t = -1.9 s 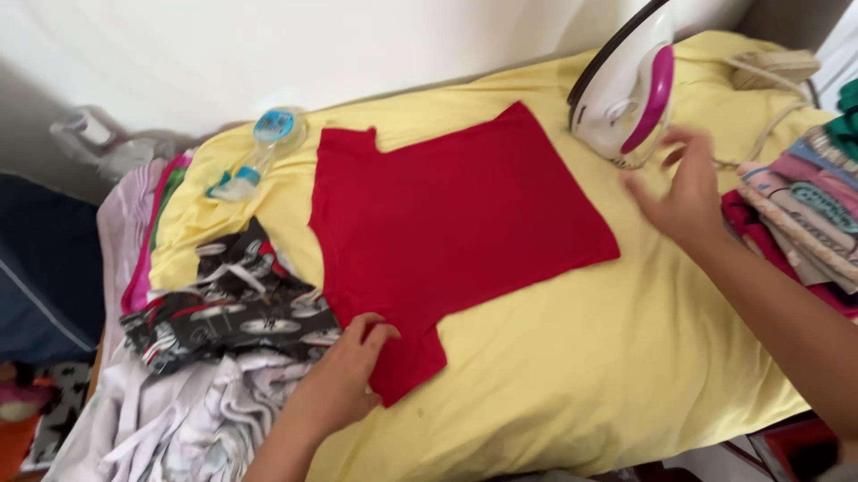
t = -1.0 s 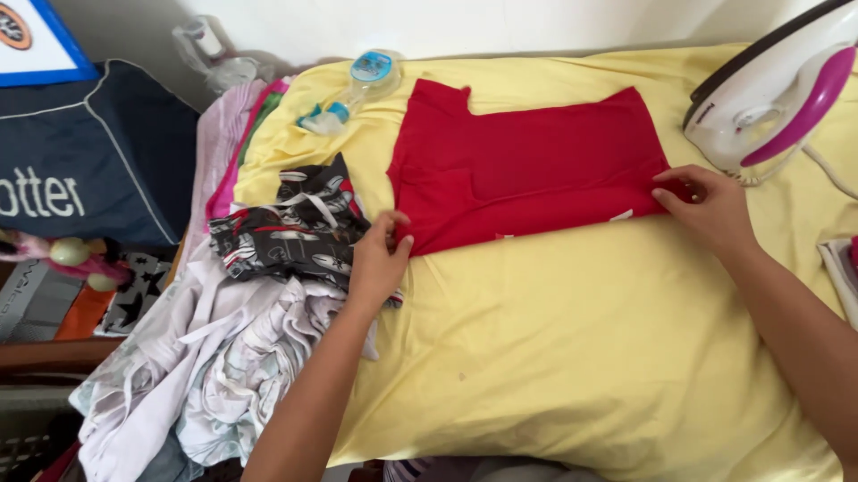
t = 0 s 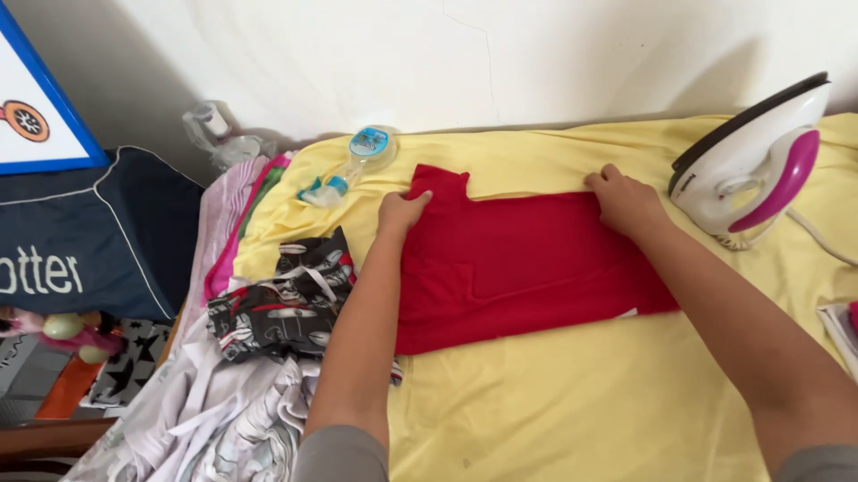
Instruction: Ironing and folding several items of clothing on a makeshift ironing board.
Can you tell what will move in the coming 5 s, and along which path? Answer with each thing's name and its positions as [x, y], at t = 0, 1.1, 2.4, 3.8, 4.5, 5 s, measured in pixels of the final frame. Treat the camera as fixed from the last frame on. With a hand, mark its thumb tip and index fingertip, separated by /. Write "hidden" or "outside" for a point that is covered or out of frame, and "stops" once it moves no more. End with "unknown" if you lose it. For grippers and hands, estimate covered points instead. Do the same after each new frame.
red child's t-shirt: [526, 265] [522, 292] [521, 279] [614, 267] [599, 268] [599, 268]
white and magenta iron: [751, 167] [751, 167] [751, 167] [751, 167] [724, 147] [599, 256]
left hand: [429, 196]/[405, 195] [391, 265]/[382, 240] [364, 260]/[359, 255] [579, 280]/[567, 243] [549, 305]/[514, 232] [514, 250]/[494, 226]
right hand: [610, 206]/[591, 185] [577, 292]/[592, 265] [397, 293]/[404, 280] [585, 262]/[587, 229] [716, 180]/[752, 171] [569, 244]/[602, 228]

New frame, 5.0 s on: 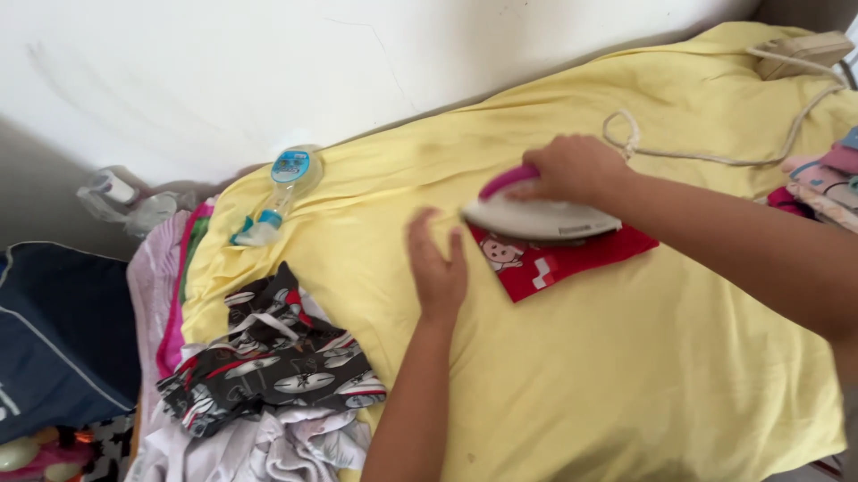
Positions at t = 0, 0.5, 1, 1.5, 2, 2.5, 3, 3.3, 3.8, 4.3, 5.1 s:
red child's t-shirt: [556, 254] [556, 254] [556, 254] [556, 254] [582, 241] [560, 252] [845, 359] outside outside hidden hidden
white and magenta iron: [543, 212] [591, 245] [624, 197] [655, 67] [626, 99] [637, 60] stops
left hand: [460, 231]/[434, 214] [530, 295]/[472, 221] [527, 301]/[471, 222] [525, 298]/[469, 215] [513, 214]/[496, 198] [491, 224]/[493, 197] [710, 320]/[712, 281] outside outside outside [341, 452]/[321, 410]
right hand: [511, 209]/[538, 184] [572, 225]/[617, 214] [601, 164]/[649, 168] [680, 86]/[695, 84] [654, 147]/[679, 131] [558, 274]/[590, 240] [809, 344]/[791, 299] outside unknown

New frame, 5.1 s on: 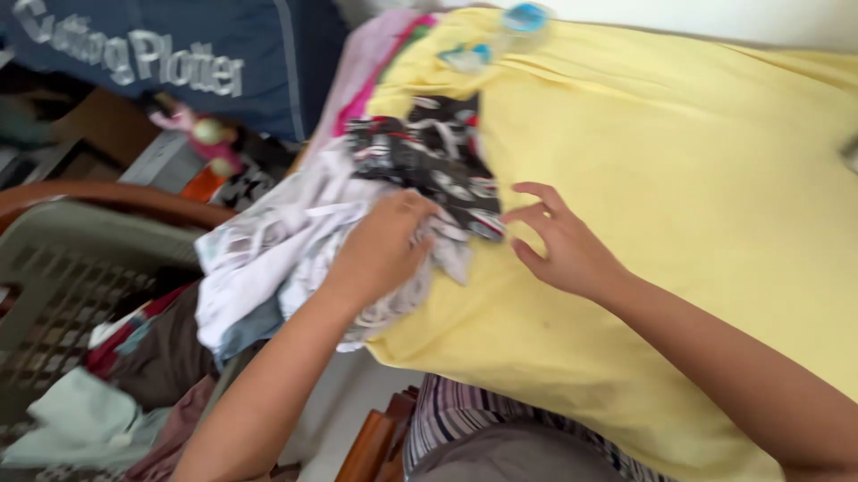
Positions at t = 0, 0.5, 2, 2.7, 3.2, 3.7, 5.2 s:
black sneaker-print shorts: [429, 158] [474, 174] [804, 93] [678, 109] [653, 123] [680, 107] [702, 216]
left hand: [433, 248]/[438, 210] [446, 167]/[420, 123] outside outside [667, 38]/outside [615, 41]/outside [509, 222]/[530, 195]
right hand: [518, 245]/[507, 221] [482, 177]/[484, 159] outside [721, 186]/[626, 206] [704, 199]/[615, 207] [842, 144]/[709, 133] [785, 323]/[788, 312]

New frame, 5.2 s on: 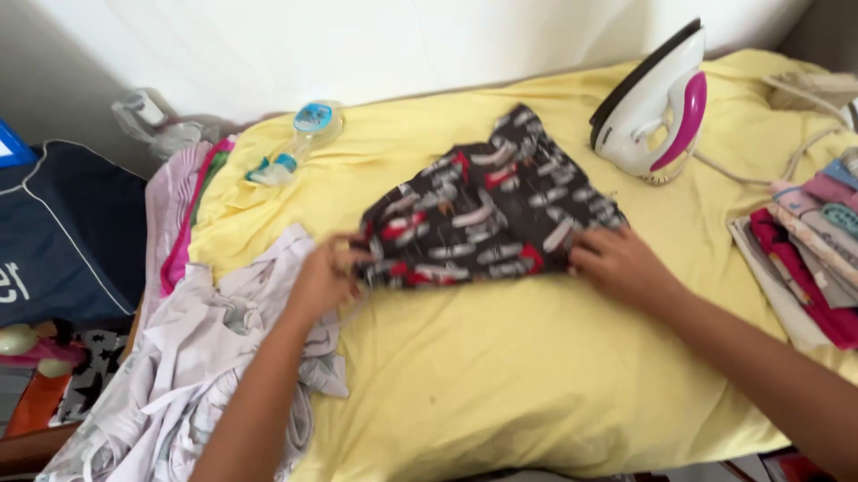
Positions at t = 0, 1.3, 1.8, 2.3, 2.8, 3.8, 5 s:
white and magenta iron: [653, 110] [653, 110] [653, 110] [653, 110] [653, 110] [653, 110] [459, 280]
black sneaker-print shorts: [489, 214] [484, 243] [461, 236] [466, 238] [467, 237] [469, 236] [473, 221]
left hand: [354, 279]/[360, 247] [369, 270]/[332, 241] [348, 244]/[342, 231] [434, 267]/[399, 224] [423, 259]/[390, 222] [353, 241]/[325, 261] [378, 303]/[358, 253]
right hand: [583, 269]/[580, 261] [603, 218]/[619, 201] [521, 163]/[536, 149] [499, 205]/[506, 171] [522, 251]/[517, 206] [543, 208]/[571, 153] [442, 265]/[472, 243]

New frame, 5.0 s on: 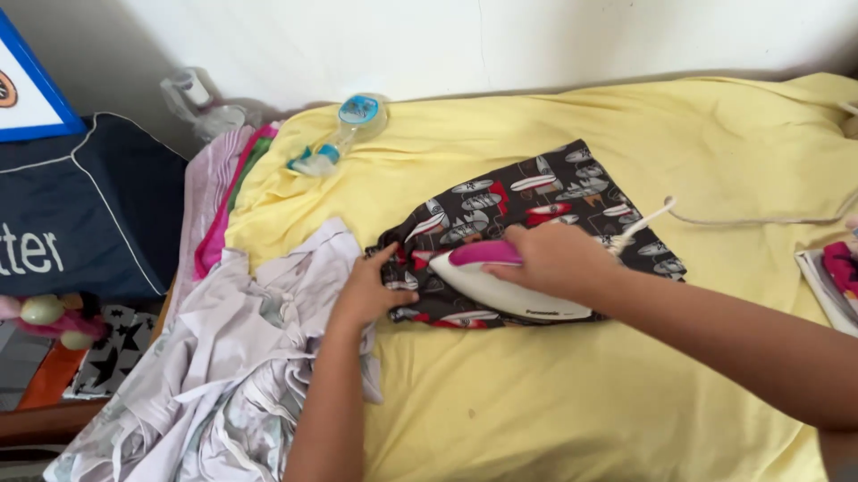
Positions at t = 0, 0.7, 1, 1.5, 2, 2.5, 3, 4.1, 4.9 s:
white and magenta iron: [507, 281] [626, 210] [646, 256] [630, 176] [684, 152] [736, 138] [624, 245] [696, 181] [721, 107]
black sneaker-print shorts: [523, 221] [513, 238] [516, 238] [557, 246] [600, 228] [642, 238] [600, 227] stops
left hand: [415, 297]/[397, 245] [413, 315]/[382, 243] [414, 313]/[384, 242] [427, 252]/[394, 203] [503, 162]/[502, 160] [621, 191]/[602, 164] [513, 257]/[507, 231] [472, 244]/[467, 230] [482, 250]/[478, 236]
right hand: [493, 264]/[522, 244] [611, 181]/[647, 195] [633, 228]/[671, 232] [619, 140]/[655, 151] [691, 134]/[717, 152] [741, 124]/[764, 146] [619, 212]/[651, 220] [706, 140]/[721, 155] [697, 168]/[729, 150]

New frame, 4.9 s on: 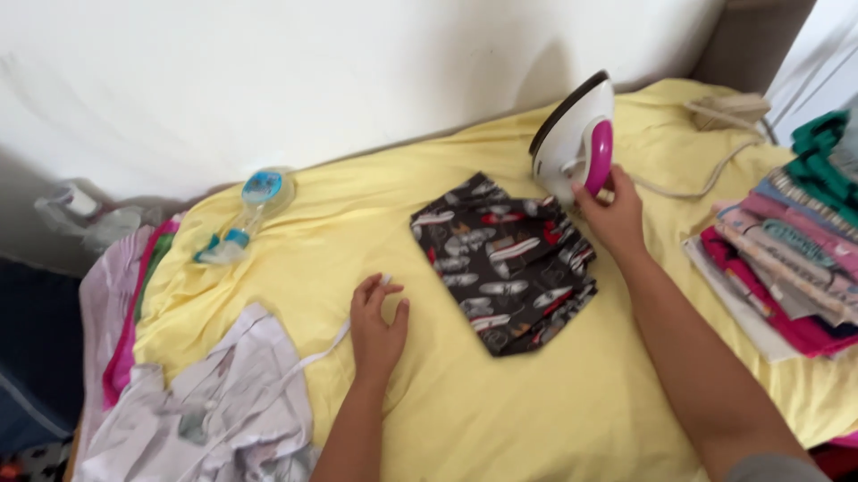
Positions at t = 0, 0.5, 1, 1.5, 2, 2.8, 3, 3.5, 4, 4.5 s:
black sneaker-print shorts: [503, 264] [504, 267] [481, 304] [497, 278] [482, 269] [480, 266] [482, 268] [480, 267] [495, 273] outside
left hand: [404, 305]/[398, 293] [403, 305]/[397, 293] [346, 199]/[383, 189] [416, 232]/[404, 211] [482, 286]/[438, 236] [482, 337]/[431, 255] [474, 304]/[428, 257] [479, 311]/[456, 273] [486, 314]/[445, 255] [760, 425]/[755, 321]
right hand: [574, 193]/[595, 172] [543, 242]/[573, 236] [414, 261]/[425, 239] [519, 224]/[538, 228] [493, 246]/[503, 207] [520, 228]/[537, 210] [524, 235]/[549, 230] [520, 230]/[519, 207] [534, 244]/[528, 219] outside

